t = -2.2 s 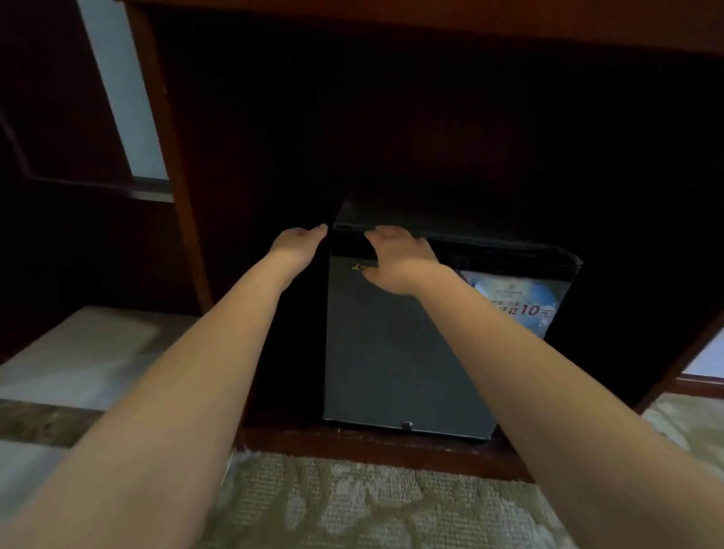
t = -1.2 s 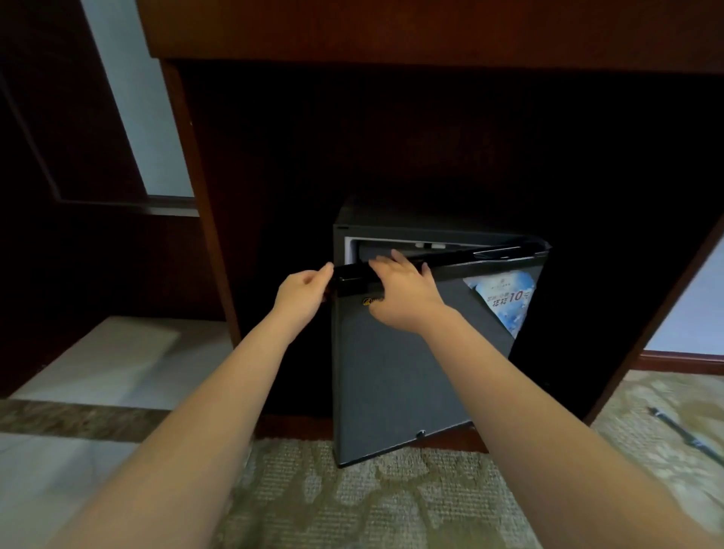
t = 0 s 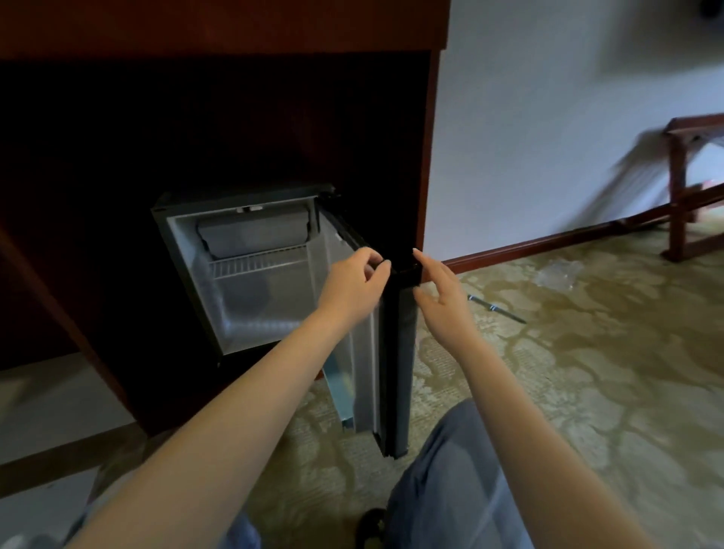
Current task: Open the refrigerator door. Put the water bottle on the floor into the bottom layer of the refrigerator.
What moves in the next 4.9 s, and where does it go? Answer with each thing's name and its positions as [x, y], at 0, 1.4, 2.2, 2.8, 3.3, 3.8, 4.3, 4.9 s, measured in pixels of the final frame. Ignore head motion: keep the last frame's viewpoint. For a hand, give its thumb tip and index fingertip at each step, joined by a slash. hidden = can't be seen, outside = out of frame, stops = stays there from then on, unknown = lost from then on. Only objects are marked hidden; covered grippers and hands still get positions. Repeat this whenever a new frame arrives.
mini fridge door: [364, 323] [404, 293] stops
clear water bottle with white cap: hidden outside outside outside [525, 500] [536, 471] [523, 481] [520, 490]
left hand: [387, 258]/[385, 265] [439, 303]/[436, 312] [528, 529]/[520, 533] [500, 527]/[492, 531] outside/[478, 485] [532, 514]/[529, 504] [523, 519]/[508, 495] [516, 532]/[503, 503]
right hand: [413, 285]/[413, 247] [435, 322]/[436, 325] outside outside [510, 478]/[519, 486] [541, 439]/[528, 438] outside outside

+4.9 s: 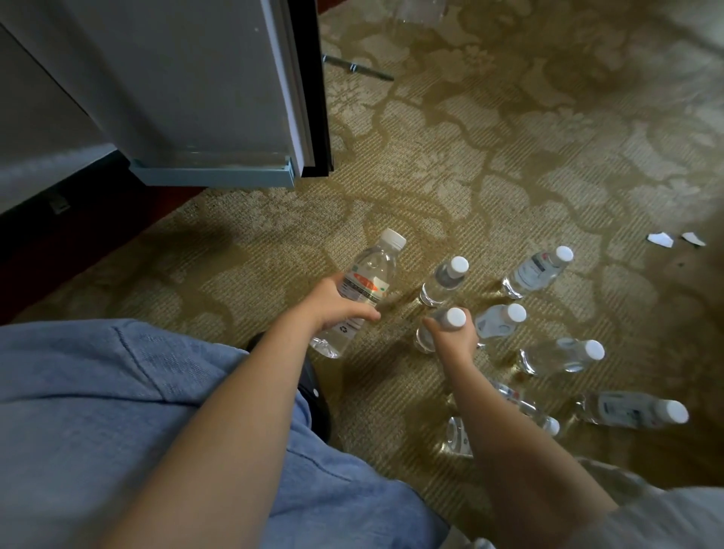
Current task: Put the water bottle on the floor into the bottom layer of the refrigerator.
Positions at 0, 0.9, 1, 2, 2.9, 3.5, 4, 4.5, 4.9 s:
clear water bottle with white cap: [359, 294] hidden hidden outside outside outside outside outside outside
clear water bottle with white cap: [440, 328] [290, 148] [222, 96] outside outside outside outside outside outside
left hand: [380, 314]/[368, 290] [221, 102]/[204, 105] [121, 46]/[121, 52] outside outside outside outside outside outside
right hand: [426, 319]/[444, 316] [270, 56]/[347, 64] [204, 2]/outside outside outside outside outside outside outside

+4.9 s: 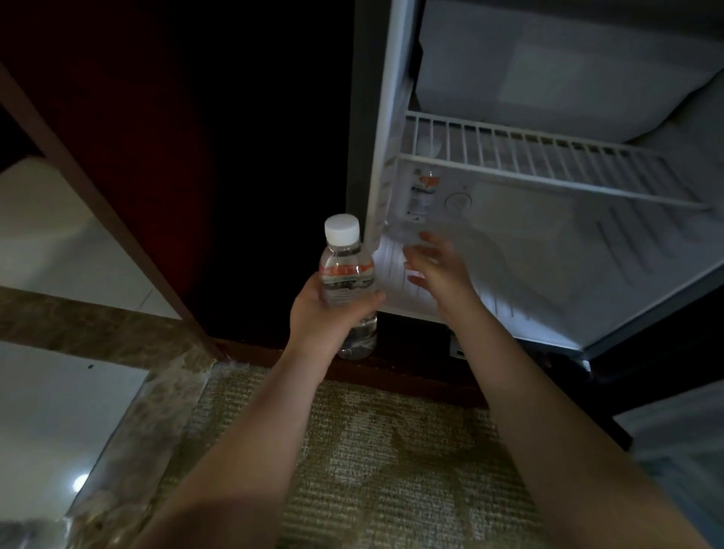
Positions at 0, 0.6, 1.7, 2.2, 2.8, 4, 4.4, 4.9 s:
clear water bottle with white cap: [348, 288] [411, 294] [460, 217] [463, 220] [456, 199] [462, 205] stops
left hand: [381, 296]/[361, 274] [449, 309]/[418, 286] [369, 270]/[334, 248] [371, 270]/[333, 246] [365, 268]/[337, 250] [586, 320]/[546, 308] unknown
right hand: [402, 251]/[415, 234] [373, 373]/[388, 308] [427, 251]/[458, 231] [435, 255]/[469, 249] [437, 219]/[451, 219] [604, 330]/[597, 335] unknown

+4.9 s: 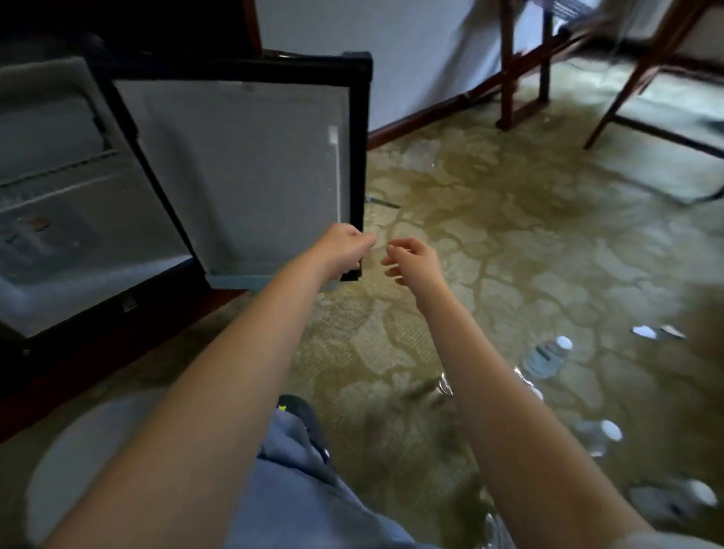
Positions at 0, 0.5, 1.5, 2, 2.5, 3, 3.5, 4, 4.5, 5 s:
clear water bottle with white cap: [447, 385] [447, 385] [409, 349] [408, 367] [412, 377] [407, 377] [385, 314] [87, 199] outside outside
clear water bottle with white cap: hidden [525, 401] [525, 401] [525, 401] [525, 401] [512, 399] [444, 330] [227, 227] outside outside
left hand: [377, 232]/[373, 245] [441, 320]/[431, 332] [431, 370]/[398, 343] [432, 385]/[417, 364] [437, 394]/[419, 368] [431, 395]/[408, 367] [413, 318]/[384, 306] [155, 187]/[118, 185] outside [4, 257]/outside
right hand: [390, 249]/[386, 249] [483, 340]/[501, 327] [432, 300]/[425, 311] [462, 331]/[454, 334] [498, 397]/[544, 384] [489, 406]/[508, 397] [425, 315]/[445, 307] [240, 206]/[267, 191] outside/[21, 200] [40, 246]/[60, 231]

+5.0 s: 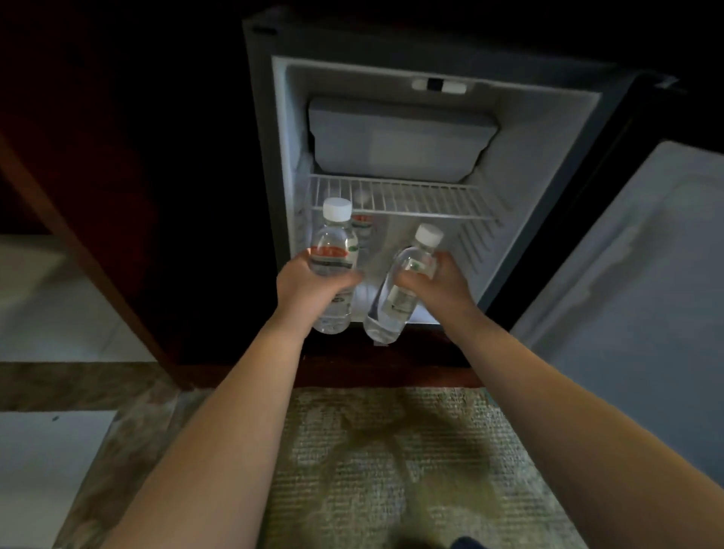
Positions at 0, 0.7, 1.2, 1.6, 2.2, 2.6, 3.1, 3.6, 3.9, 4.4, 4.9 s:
clear water bottle with white cap: [334, 266] [295, 274] [293, 281] [291, 284] [291, 284] [292, 280] [306, 274] [338, 281] [370, 261] [362, 257] [361, 247]
clear water bottle with white cap: [402, 285] [353, 261] [348, 262] [339, 245] [328, 238] stops
left hand: [367, 275]/[342, 260] [325, 281]/[299, 264] [323, 287]/[299, 271] [315, 295]/[293, 276] [317, 293]/[291, 276] [318, 289]/[293, 270] [337, 269]/[312, 265] [337, 258]/[323, 269] [296, 251]/[283, 260] [305, 264]/[284, 263] [310, 266]/[292, 268]
right hand: [394, 275]/[410, 263] [342, 273]/[359, 252] [338, 283]/[368, 267] [331, 269]/[349, 251] [321, 263]/[333, 247] [343, 274]/[357, 252] [316, 341]/[322, 301] [324, 317]/[336, 293] [348, 287]/[366, 271] [341, 281]/[362, 265] [350, 273]/[365, 262]

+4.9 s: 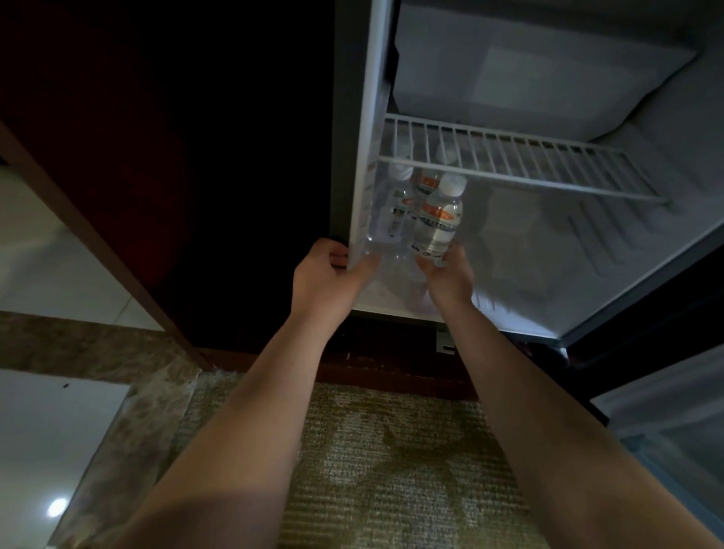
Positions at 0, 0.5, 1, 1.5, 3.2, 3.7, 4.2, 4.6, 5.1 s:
left hand: [378, 247]/[350, 246] [361, 249]/[338, 251] [410, 274]/[392, 274] [665, 410]/[625, 409] unknown
right hand: [416, 256]/[436, 243] [403, 250]/[431, 234] [434, 295]/[436, 301] [723, 458]/outside unknown

